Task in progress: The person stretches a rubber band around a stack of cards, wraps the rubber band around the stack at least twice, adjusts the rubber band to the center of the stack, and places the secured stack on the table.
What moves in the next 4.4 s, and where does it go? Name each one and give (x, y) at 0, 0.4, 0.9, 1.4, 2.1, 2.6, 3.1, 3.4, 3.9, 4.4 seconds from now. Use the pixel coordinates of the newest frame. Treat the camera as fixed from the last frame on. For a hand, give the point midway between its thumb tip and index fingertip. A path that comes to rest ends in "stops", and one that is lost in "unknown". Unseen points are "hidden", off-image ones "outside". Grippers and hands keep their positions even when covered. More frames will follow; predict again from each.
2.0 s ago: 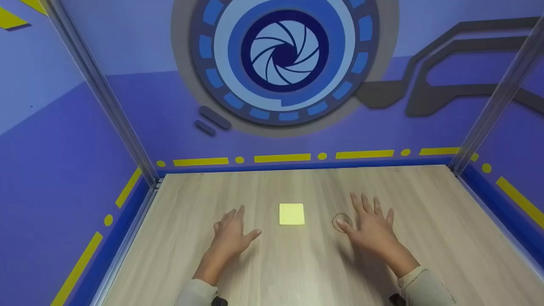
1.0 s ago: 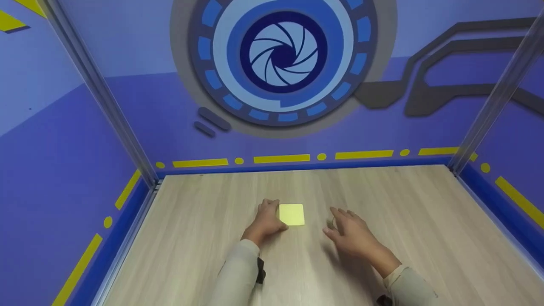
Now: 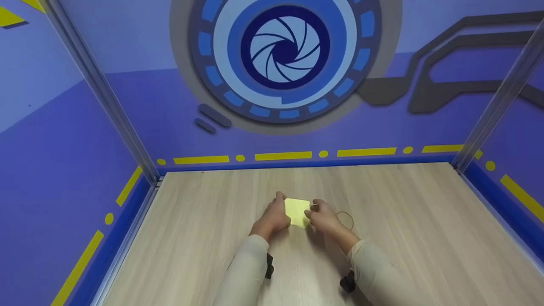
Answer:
stack of yellow cards: (298, 212) (296, 212) (296, 213) (300, 214) (299, 216) (295, 216) (289, 218) stops
left hand: (289, 213) (289, 213) (287, 214) (296, 216) (293, 216) (292, 219) (285, 221) (283, 221) stops
right hand: (313, 209) (311, 210) (310, 210) (314, 209) (311, 211) (317, 209) (346, 214) (353, 221) (356, 221) (345, 223)

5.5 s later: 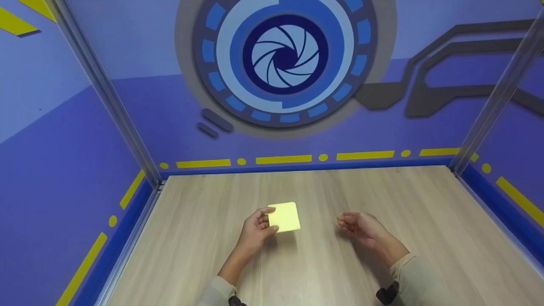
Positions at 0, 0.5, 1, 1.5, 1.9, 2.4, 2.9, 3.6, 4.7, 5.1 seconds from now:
stack of yellow cards: (284, 217) (283, 217) (283, 216) (282, 216) (289, 215) (302, 218) (301, 216) (286, 200) (295, 209) (304, 224)
brown rubber band: (340, 225) (335, 232) (340, 238) (336, 217) (334, 213) (318, 213) (310, 215) (297, 213) (301, 209) (311, 224)
left hand: (279, 221) (279, 222) (278, 221) (278, 221) (284, 220) (297, 220) (296, 217) (281, 206) (288, 211) (300, 221)
right hand: (345, 219) (337, 224) (340, 233) (337, 214) (333, 211) (316, 213) (308, 218) (307, 241) (310, 215) (312, 221)

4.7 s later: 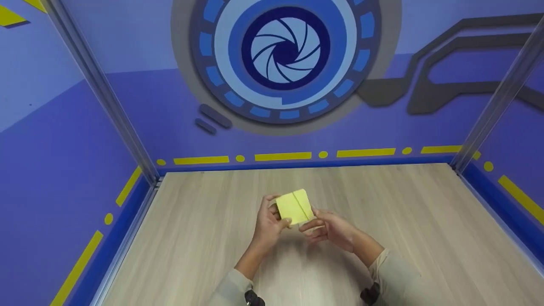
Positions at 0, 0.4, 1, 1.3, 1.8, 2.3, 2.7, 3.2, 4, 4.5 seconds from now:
stack of yellow cards: (295, 207) (304, 222) (294, 208) (292, 206) (290, 205) (296, 210) (298, 209) (299, 208) (303, 219) (304, 221)
brown rubber band: (301, 207) (311, 223) (302, 206) (298, 203) (298, 203) (305, 209) (306, 208) (306, 207) (310, 219) (312, 222)
left hand: (288, 209) (300, 220) (288, 212) (285, 211) (284, 209) (289, 211) (291, 210) (292, 209) (295, 217) (297, 218)
right hand: (310, 214) (312, 220) (309, 215) (311, 216) (319, 220) (312, 223) (314, 224) (310, 227) (317, 210) (314, 211)

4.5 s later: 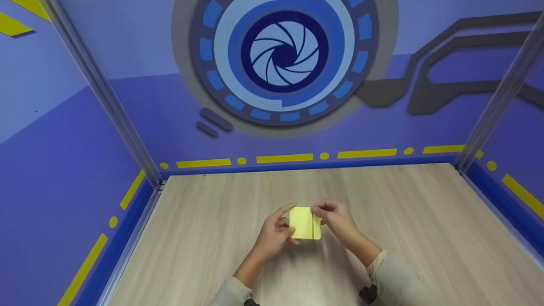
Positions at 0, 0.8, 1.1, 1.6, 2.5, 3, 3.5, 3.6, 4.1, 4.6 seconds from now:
brown rubber band: (313, 224) (312, 223) (311, 223) (310, 224) (308, 221) (305, 214) (304, 212) (303, 213) (309, 221) (311, 225)
right hand: (315, 212) (313, 211) (315, 211) (312, 212) (314, 219) (313, 232) (307, 228) (308, 229) (313, 214) (312, 214)

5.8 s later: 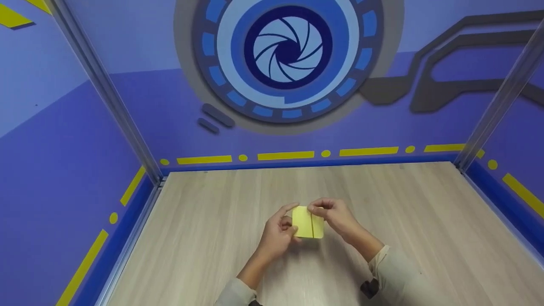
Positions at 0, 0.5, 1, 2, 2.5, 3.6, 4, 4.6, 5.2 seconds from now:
stack of yellow cards: (308, 222) (303, 211) (303, 210) (306, 220) (309, 224) (304, 214) (305, 213) (301, 220) (304, 236)
brown rubber band: (312, 223) (307, 211) (305, 210) (308, 220) (310, 224) (304, 214) (304, 213) (302, 220) (304, 236)
left hand: (301, 219) (295, 211) (295, 211) (299, 218) (301, 220) (296, 213) (295, 213) (291, 219) (297, 239)
right hand: (312, 211) (316, 224) (312, 228) (317, 210) (312, 212) (310, 231) (308, 233) (315, 229) (316, 241)

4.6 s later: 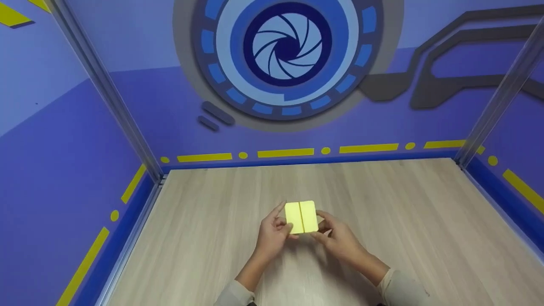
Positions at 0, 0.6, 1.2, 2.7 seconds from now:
stack of yellow cards: (301, 217) (304, 232) (303, 233) (299, 211)
brown rubber band: (302, 217) (304, 232) (303, 233) (300, 211)
left hand: (292, 215) (297, 235) (299, 237) (295, 215)
right hand: (315, 226) (316, 237) (319, 249) (314, 218)

